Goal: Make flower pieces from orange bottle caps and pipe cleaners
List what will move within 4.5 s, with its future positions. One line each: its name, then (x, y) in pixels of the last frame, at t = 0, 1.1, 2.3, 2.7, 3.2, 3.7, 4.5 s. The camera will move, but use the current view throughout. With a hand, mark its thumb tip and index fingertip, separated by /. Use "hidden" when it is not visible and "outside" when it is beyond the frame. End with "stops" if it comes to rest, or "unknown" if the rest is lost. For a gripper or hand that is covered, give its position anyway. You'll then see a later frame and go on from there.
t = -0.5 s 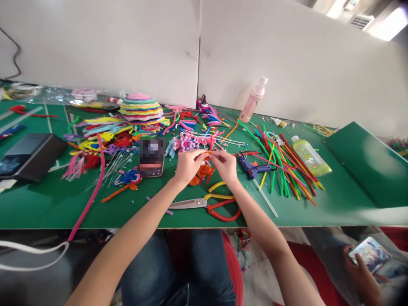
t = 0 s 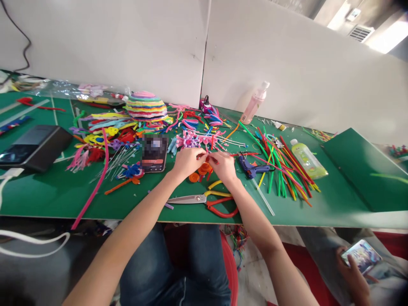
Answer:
orange pipe cleaner flower piece: (207, 156) (210, 151) (206, 153) (199, 149) (194, 145) (198, 147) (203, 152)
blue hot glue gun: (252, 168) (252, 168) (252, 168) (252, 168) (252, 168) (245, 167) (251, 156)
left hand: (206, 156)/(208, 156) (213, 154)/(212, 150) (210, 151)/(209, 153) (201, 142)/(201, 145) (194, 136)/(195, 141) (199, 143)/(198, 145) (203, 147)/(204, 149)
right hand: (210, 158)/(206, 157) (213, 151)/(213, 150) (208, 153)/(208, 155) (206, 152)/(208, 157) (203, 155)/(205, 159) (259, 175)/(251, 172) (248, 164)/(249, 160)

